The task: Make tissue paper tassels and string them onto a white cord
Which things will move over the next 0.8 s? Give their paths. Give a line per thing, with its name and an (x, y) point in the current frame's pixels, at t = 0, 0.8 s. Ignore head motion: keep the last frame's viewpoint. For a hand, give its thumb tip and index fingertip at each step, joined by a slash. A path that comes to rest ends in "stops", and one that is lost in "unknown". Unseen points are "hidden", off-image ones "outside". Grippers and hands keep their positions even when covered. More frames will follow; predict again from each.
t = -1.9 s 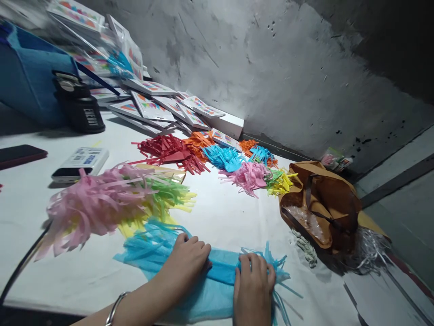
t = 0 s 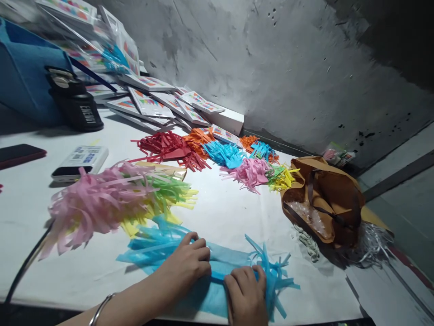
left hand: (210, 270)/(203, 278) (220, 272)/(209, 277)

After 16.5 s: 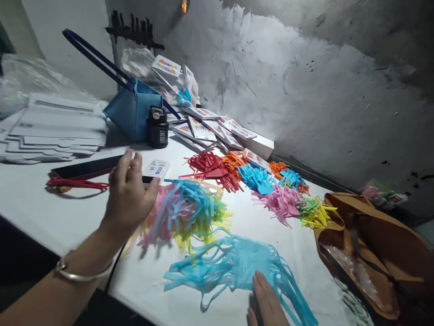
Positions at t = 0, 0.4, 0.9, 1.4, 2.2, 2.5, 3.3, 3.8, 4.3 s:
blue fringed tissue paper: (245, 264) (249, 261) (248, 287) (246, 278) (244, 273) (243, 288) (236, 287) (231, 289) (237, 293)
left hand: (169, 178)/(161, 163) (237, 283)/(247, 281) (233, 298)/(239, 307) (232, 264)/(226, 274) unknown
right hand: (257, 298)/(253, 273) (255, 293)/(255, 271) (266, 320)/(250, 302) (262, 277)/(259, 284) (254, 288)/(245, 289) (251, 297)/(243, 283) (253, 294)/(246, 284) (242, 300)/(233, 301) (258, 297)/(251, 295)

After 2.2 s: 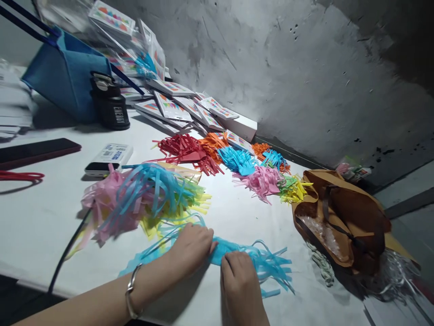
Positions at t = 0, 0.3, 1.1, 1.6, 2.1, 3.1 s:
blue fringed tissue paper: (220, 252) (217, 266) (212, 266) (206, 269) (212, 270) (211, 275)
right hand: (229, 264)/(220, 266) (223, 274)/(216, 262) (228, 269)/(222, 262) (217, 277)/(208, 279) (234, 271)/(227, 270) (230, 276)/(223, 282)

